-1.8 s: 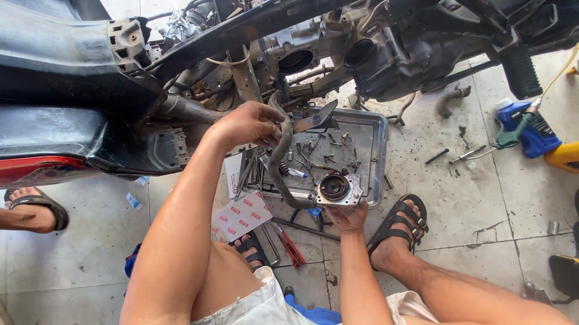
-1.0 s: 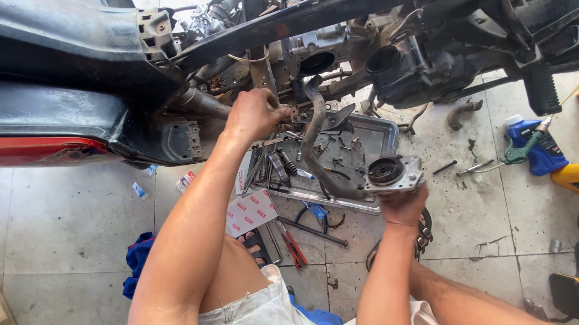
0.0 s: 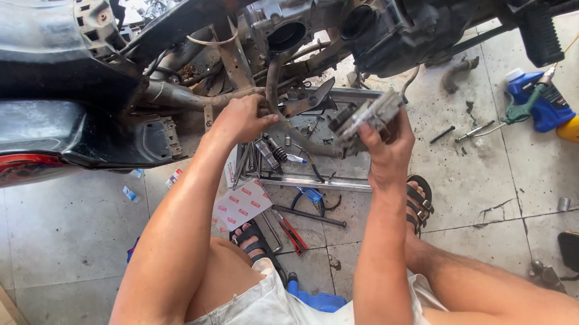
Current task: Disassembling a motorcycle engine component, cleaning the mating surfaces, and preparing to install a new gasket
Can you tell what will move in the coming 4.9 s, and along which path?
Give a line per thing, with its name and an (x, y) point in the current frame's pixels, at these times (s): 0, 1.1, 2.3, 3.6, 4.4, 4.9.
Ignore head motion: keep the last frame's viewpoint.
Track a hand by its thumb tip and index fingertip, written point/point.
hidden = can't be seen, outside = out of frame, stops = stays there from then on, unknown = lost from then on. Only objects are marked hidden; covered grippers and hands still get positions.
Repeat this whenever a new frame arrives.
metal engine cylinder with hose: (369, 120) (317, 97) (304, 109) (311, 64) (301, 50) (305, 70)
left hand: (276, 119)/(266, 106) (252, 129)/(244, 117) (260, 135)/(266, 104) (271, 109)/(266, 86) (259, 101)/(257, 82) (246, 101)/(242, 80)
right hand: (358, 122)/(379, 96) (337, 77)/(357, 63) (318, 104)/(348, 79) (315, 45)/(353, 53) (296, 43)/(336, 41) (290, 65)/(333, 62)

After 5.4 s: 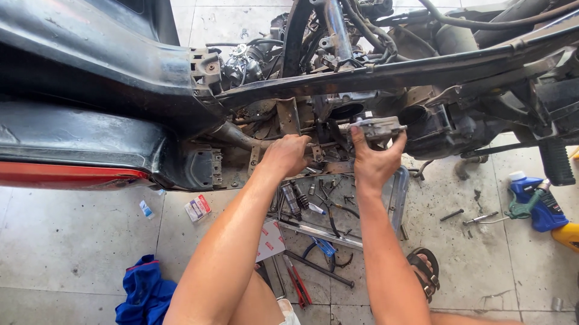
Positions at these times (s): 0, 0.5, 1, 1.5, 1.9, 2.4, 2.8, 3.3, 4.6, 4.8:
metal engine cylinder with hose: (375, 130) (377, 146) stops
red utility knife: (297, 281) (297, 281) (295, 274) (327, 213) (374, 116) stops
left hand: (307, 159)/(306, 143) (313, 155)/(314, 138) (294, 155)/(295, 137) (280, 161)/(278, 145) (336, 155)/(330, 145) (361, 112)/(365, 125) (361, 110)/(366, 121) stops
right hand: (346, 124)/(390, 123) (374, 144)/(391, 148) (296, 282)/(304, 268) (336, 223)/(340, 220) (394, 134)/(384, 113) (391, 124)/(390, 113) (391, 119)/(389, 110) (394, 118)/(392, 110) (387, 120)/(385, 111) (388, 119)/(387, 112)

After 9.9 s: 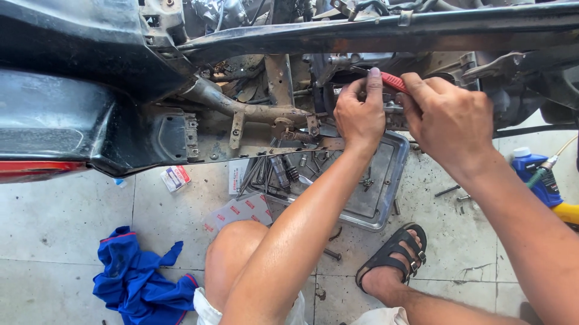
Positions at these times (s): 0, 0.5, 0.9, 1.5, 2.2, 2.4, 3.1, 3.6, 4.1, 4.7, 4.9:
left hand: (373, 72)/(373, 87) (377, 72)/(374, 87) (373, 72)/(372, 85) (369, 72)/(373, 87) (371, 71)/(375, 87) (374, 72)/(376, 87) (359, 73)/(369, 86) (366, 70)/(373, 87) stops

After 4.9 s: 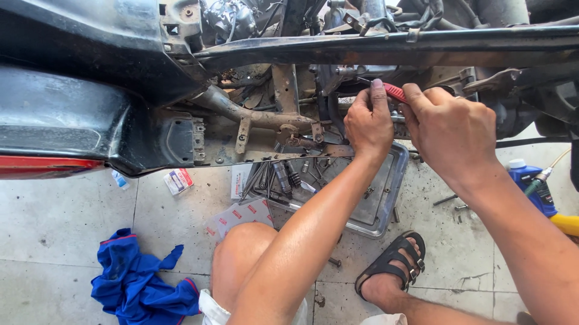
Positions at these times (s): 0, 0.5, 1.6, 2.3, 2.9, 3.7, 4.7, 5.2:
red utility knife: (391, 90) (389, 92) (385, 92) (393, 92) (378, 92) (409, 95) (337, 200) (340, 201)
left hand: (375, 84)/(386, 99) (374, 84)/(392, 104) (369, 84)/(386, 101) (377, 85)/(394, 101) (360, 86)/(380, 98) (371, 126)/(357, 120) (130, 262)/(121, 237) outside
right hand: (411, 102)/(412, 86) (411, 101)/(413, 85) (406, 100)/(410, 88) (413, 101)/(415, 89) (395, 97)/(407, 93) (433, 106)/(444, 95) (338, 207)/(344, 201) (270, 227)/(279, 218)

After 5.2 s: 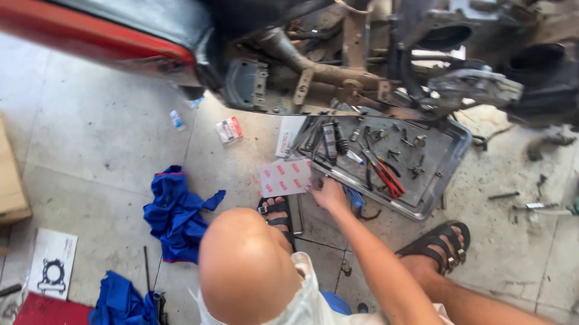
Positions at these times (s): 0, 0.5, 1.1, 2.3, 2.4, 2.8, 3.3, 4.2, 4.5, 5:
white plastic gasket packet with red logos: (285, 178) (243, 185) (280, 188) (280, 210) (282, 213) (288, 214) (296, 219) (250, 202) stops
green gasket: hidden (255, 190) (278, 203) (277, 225) (279, 226) (283, 228) (291, 229) (320, 165) (336, 144) (354, 191)
left hand: (196, 269)/(200, 268) (240, 192)/(234, 192) (268, 198)/(268, 190) (279, 195)/(279, 199) (282, 198)/(282, 201) (274, 207)/(283, 208) (281, 219)/(288, 213) (238, 213)/(232, 214) (232, 180)/(225, 166) (375, 152)/(384, 144)
right hand: (309, 188)/(318, 183) (272, 207)/(269, 203) (289, 173)/(291, 158) (294, 190)/(294, 194) (293, 191)/(293, 197) (309, 190)/(302, 199) (306, 218)/(310, 218) (337, 162)/(337, 159) (360, 148)/(358, 139) (397, 167)/(406, 152)

